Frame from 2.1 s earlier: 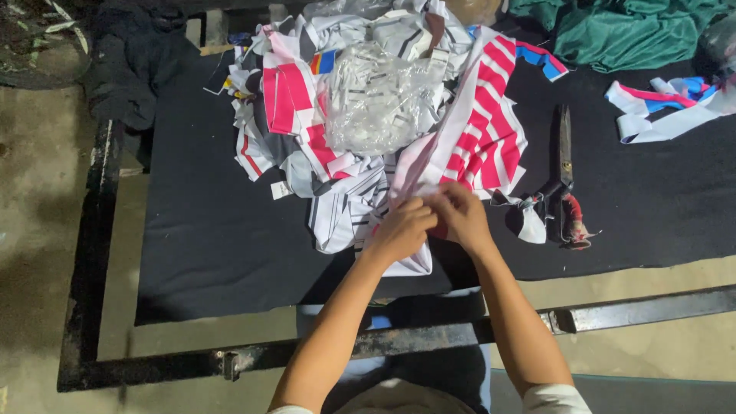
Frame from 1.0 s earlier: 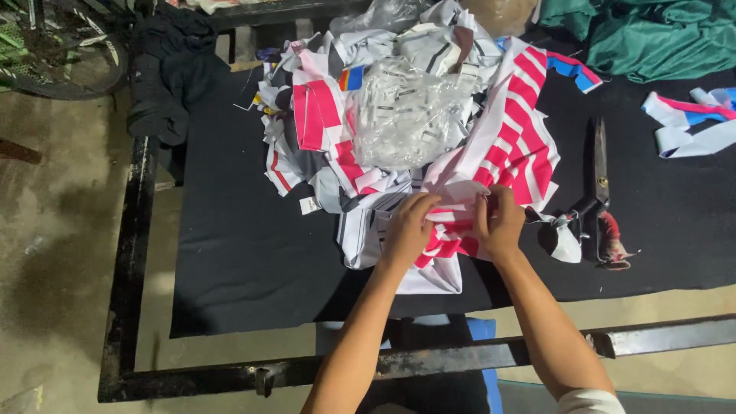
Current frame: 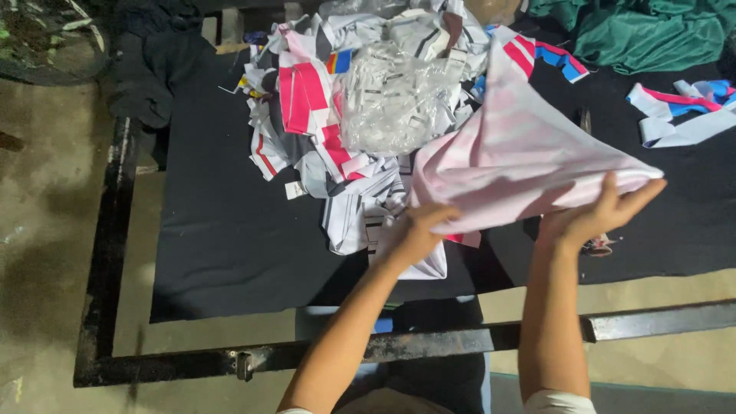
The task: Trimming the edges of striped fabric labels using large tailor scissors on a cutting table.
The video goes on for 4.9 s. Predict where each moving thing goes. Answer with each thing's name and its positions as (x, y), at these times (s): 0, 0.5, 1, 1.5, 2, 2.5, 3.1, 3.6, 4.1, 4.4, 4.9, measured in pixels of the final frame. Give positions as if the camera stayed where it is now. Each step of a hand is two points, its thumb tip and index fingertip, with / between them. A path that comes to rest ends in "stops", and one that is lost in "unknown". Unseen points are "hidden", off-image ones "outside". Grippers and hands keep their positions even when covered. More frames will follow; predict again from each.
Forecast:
pink and white striped fabric: (512, 161) (480, 94) (438, 128) (444, 190) (444, 208) (451, 113) (452, 115) (453, 126) (453, 127) (449, 126) (444, 131)
large tailor scissors: (589, 193) (589, 193) (589, 193) (589, 193) (589, 193) (589, 193) (589, 193) (589, 193) (587, 188) (587, 186) (569, 191)
left hand: (447, 229)/(459, 213) (439, 194)/(436, 188) (413, 183)/(407, 205) (390, 170)/(387, 166) (389, 192)/(394, 190) (392, 96)/(354, 77) (412, 176)/(385, 158) (412, 170)/(395, 160) (382, 163)/(386, 159) (392, 168)/(388, 163) (392, 165)/(385, 167)
right hand: (611, 172)/(660, 178) (374, 25)/(392, 8) (449, 169)/(456, 134) (456, 244)/(446, 237) (527, 179)/(531, 171) (535, 43)/outside (472, 191)/(465, 171) (545, 200)/(562, 194) (551, 211)/(565, 213) (558, 215)/(583, 210) (555, 205)/(561, 206)

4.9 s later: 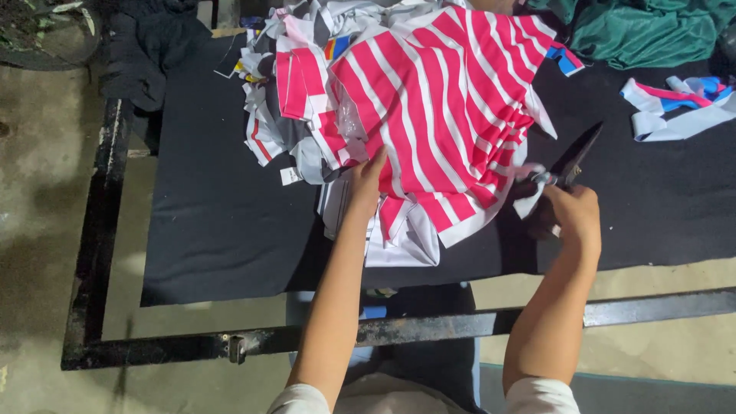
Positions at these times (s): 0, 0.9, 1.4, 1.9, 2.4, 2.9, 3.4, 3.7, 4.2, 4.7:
large tailor scissors: (561, 176) (502, 163) (450, 247) (427, 252) (417, 233) (411, 202) stops
left hand: (388, 145)/(381, 150) (385, 151)/(383, 152) (370, 142)/(365, 144) (365, 144)/(365, 141) (369, 151)/(370, 143) (380, 151)/(375, 138) (374, 138)/(375, 128) (376, 138)/(383, 128) (369, 142)/(370, 135) (371, 143)/(375, 136)
right hand: (548, 191)/(554, 192) (502, 218)/(497, 212) (485, 308)/(460, 286) (450, 299)/(444, 313) (424, 276)/(416, 257) (424, 260)/(419, 226) (406, 252)/(408, 237) (414, 245)/(412, 241) (415, 244)/(409, 239) (414, 240)/(409, 228)

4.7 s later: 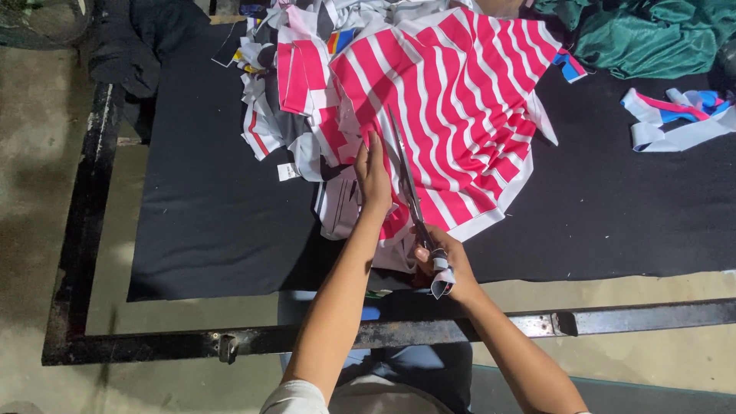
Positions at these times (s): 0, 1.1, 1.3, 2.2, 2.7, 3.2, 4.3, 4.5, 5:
large tailor scissors: (413, 207) (412, 210) (412, 211) (413, 210) (417, 210) (417, 211) (496, 258) (565, 217) (568, 210)
left hand: (374, 145)/(377, 138) (375, 147)/(379, 137) (375, 147)/(380, 135) (374, 148)/(379, 138) (372, 150)/(378, 141) (372, 149)/(379, 141) (354, 135)/(353, 132) (360, 134)/(351, 137) (357, 133)/(359, 134)
right hand: (413, 247)/(408, 234) (410, 246)/(407, 245) (410, 248)/(405, 241) (409, 249)/(404, 243) (408, 250)/(404, 247) (408, 251)/(405, 249) (492, 296)/(500, 261) (537, 244)/(559, 254) (547, 234)/(571, 217)

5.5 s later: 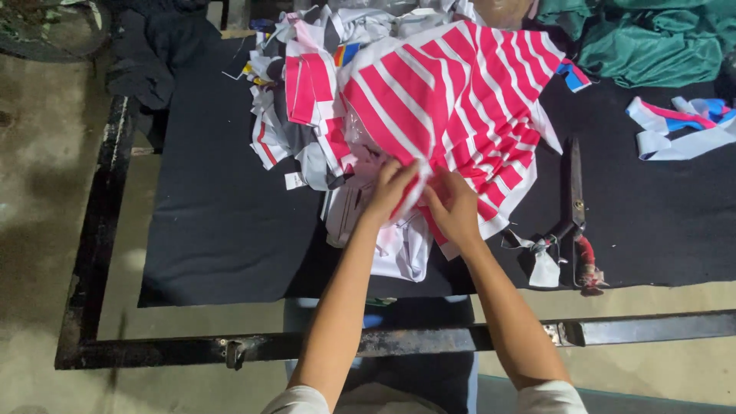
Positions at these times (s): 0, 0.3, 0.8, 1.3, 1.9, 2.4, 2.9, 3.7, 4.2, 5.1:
pink and white striped fabric: (453, 124) (456, 131) (452, 138) (464, 156) (547, 169) (551, 165) (525, 130) (441, 118) (439, 139) (453, 215)
left hand: (421, 161)/(419, 161) (438, 182)/(429, 192) (406, 147)/(407, 150) (412, 154)/(408, 154) (435, 197)/(453, 184) (424, 178)/(430, 169) (437, 188)/(446, 177) (426, 167)/(402, 155) (398, 152)/(370, 158) (432, 233)/(435, 223)
right hand: (423, 184)/(434, 166) (435, 188)/(438, 180) (421, 223)/(425, 222) (468, 187)/(440, 180) (660, 200)/(648, 171) (678, 222)/(666, 194) (668, 43)/(646, 35) (444, 174)/(454, 154) (425, 233)/(420, 224) (452, 201)/(455, 175)

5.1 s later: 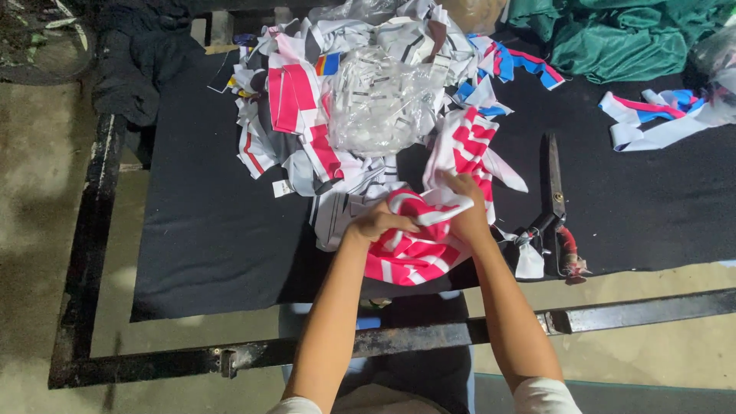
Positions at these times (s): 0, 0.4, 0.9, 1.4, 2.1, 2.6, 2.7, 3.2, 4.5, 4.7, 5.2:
pink and white striped fabric: (437, 213) (448, 188) (507, 155) (490, 128) (459, 147) (462, 152) (465, 152) (463, 151) (428, 147) stops
large tailor scissors: (559, 209) (559, 209) (559, 209) (559, 209) (559, 209) (559, 209) (559, 247) (541, 249) (588, 279) (611, 295) (428, 240)
left hand: (417, 232)/(419, 222) (384, 157)/(384, 149) (349, 110)/(353, 96) (334, 62)/(317, 19) (357, 151)/(325, 126) (373, 160)/(341, 140) (370, 160)/(341, 141) (370, 156)/(354, 152) (356, 155)/(341, 155) (367, 157)/(362, 170) (368, 154)/(370, 153)
right hand: (436, 200)/(438, 175) (515, 136)/(520, 141) (564, 79)/(576, 69) (569, 29)/(583, 3) (433, 154)/(447, 118) (539, 204)/(557, 198) (547, 231)/(563, 230) (541, 241)/(557, 243) (628, 312)/(618, 296) (655, 347)/(643, 327) (479, 285)/(447, 267)

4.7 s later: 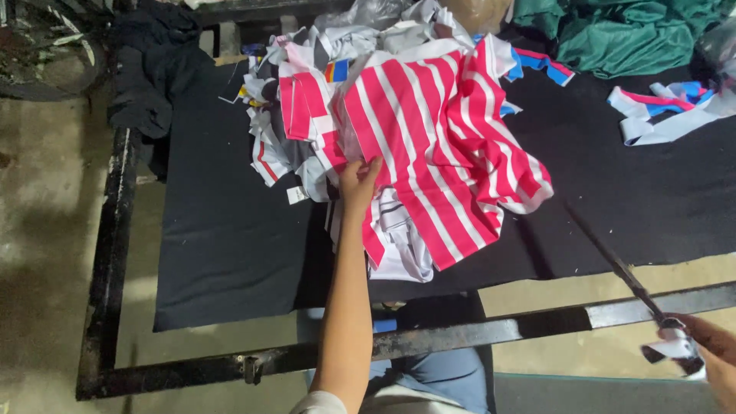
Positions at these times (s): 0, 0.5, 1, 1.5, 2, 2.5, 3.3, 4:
large tailor scissors: (636, 287) (469, 237) (450, 234) (431, 249) (418, 239) (416, 219) stops
left hand: (379, 160)/(374, 174) (381, 158)/(383, 156) (371, 155)/(373, 158) (370, 151)/(373, 159) (371, 154)/(372, 153) (376, 158)/(378, 163) (373, 157)/(362, 152) (372, 159)/(362, 153)
right hand: (677, 340)/(663, 320) (498, 284)/(464, 267) (465, 285)/(447, 285) (476, 306)/(433, 302) (435, 291)/(424, 287) (422, 265)/(418, 275) (426, 257)/(418, 265) (423, 259)/(419, 267)

